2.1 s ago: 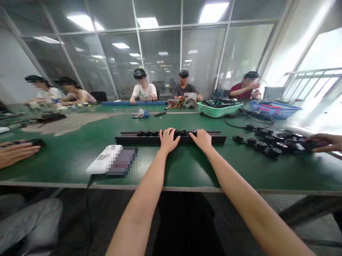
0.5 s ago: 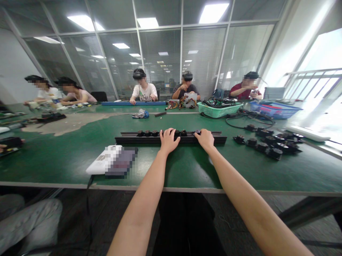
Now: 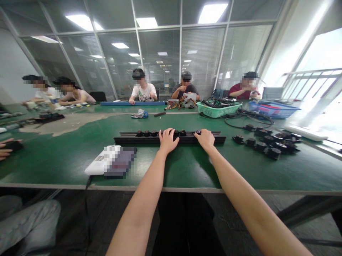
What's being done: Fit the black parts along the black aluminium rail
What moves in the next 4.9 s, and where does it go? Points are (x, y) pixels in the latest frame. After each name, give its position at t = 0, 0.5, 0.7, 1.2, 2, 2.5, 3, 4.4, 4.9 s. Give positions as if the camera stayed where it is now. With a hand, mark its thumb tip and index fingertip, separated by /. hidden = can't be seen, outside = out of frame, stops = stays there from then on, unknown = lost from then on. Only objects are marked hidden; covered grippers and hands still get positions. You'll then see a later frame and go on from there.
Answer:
black plastic socket module: (198, 133) (198, 132) (199, 132) (200, 133) (202, 132) (202, 133) (203, 133) (205, 133) (206, 133)
right hand: (196, 133)/(199, 135) (196, 133)/(200, 135) (197, 133)/(200, 135) (199, 133)/(202, 135) (199, 134)/(203, 134) (200, 133)/(203, 134) (201, 133)/(204, 135) (203, 133)/(207, 136) (205, 133)/(209, 135)

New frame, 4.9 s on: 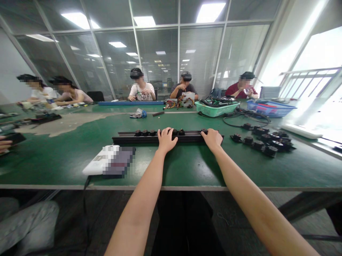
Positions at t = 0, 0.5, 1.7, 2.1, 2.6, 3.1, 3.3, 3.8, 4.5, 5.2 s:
black plastic socket module: (205, 132) (206, 132) (207, 132) (207, 132) (208, 132) (208, 131) (209, 132) (209, 131) (211, 131) (212, 131)
right hand: (203, 132)/(207, 134) (203, 132)/(207, 132) (205, 132)/(208, 134) (206, 132)/(209, 134) (207, 132)/(210, 134) (208, 132)/(211, 134) (207, 132)/(211, 134) (208, 132)/(211, 134) (210, 132)/(213, 134) (209, 132)/(214, 133)

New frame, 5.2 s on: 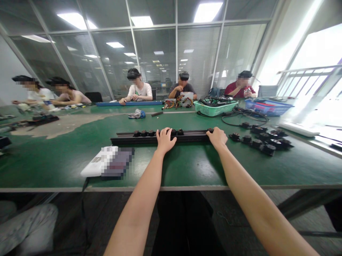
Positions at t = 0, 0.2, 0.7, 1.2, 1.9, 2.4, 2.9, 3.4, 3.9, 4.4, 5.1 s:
black plastic socket module: (211, 131) (211, 131) (213, 131) (214, 131) (216, 131) (216, 131) (217, 131) (220, 131) (226, 132) (226, 136) hidden
right hand: (208, 132)/(212, 133) (209, 132)/(214, 132) (211, 132)/(215, 133) (213, 132)/(216, 133) (214, 132)/(217, 134) (216, 132)/(218, 133) (214, 133)/(218, 132) (217, 132)/(222, 133) (223, 133)/(229, 134) (224, 136)/(230, 137) (211, 129)/(211, 127)

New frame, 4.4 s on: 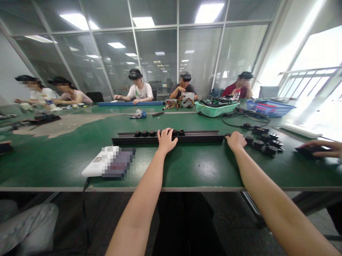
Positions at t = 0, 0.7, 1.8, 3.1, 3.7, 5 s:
black plastic socket module: (182, 133) (182, 133) (182, 134) (185, 134) (186, 133) (189, 133)
right hand: (226, 137)/(231, 138) (213, 130)/(212, 128) (180, 134)/(183, 135) (183, 133)/(187, 136) (184, 133)/(189, 136) (187, 133)/(192, 135)

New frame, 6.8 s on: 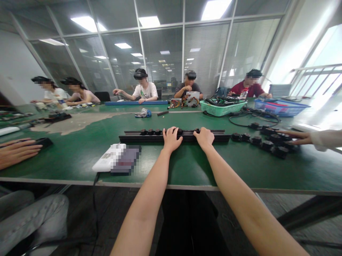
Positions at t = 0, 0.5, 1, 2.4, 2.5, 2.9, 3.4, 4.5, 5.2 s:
black plastic socket module: (198, 131) (199, 131) (199, 131) (201, 131) (201, 132) (202, 131) (203, 131) (205, 131) (207, 131)
right hand: (196, 132)/(200, 133) (197, 132)/(201, 133) (198, 132)/(202, 133) (199, 131)/(203, 133) (199, 131)/(203, 133) (200, 131)/(204, 133) (201, 131)/(205, 133) (203, 132)/(207, 133) (205, 132)/(208, 133)

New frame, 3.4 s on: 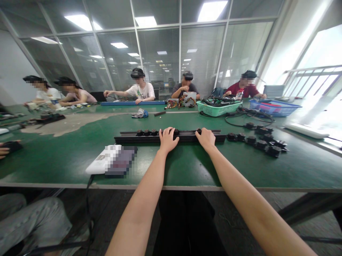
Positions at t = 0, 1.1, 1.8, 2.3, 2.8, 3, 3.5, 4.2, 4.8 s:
black plastic socket module: (199, 132) (201, 131) (203, 131) (205, 131) (206, 131) stops
right hand: (197, 131)/(201, 134) (199, 132)/(203, 133) (201, 132)/(204, 133) (202, 132)/(205, 134) (203, 132)/(207, 134) stops

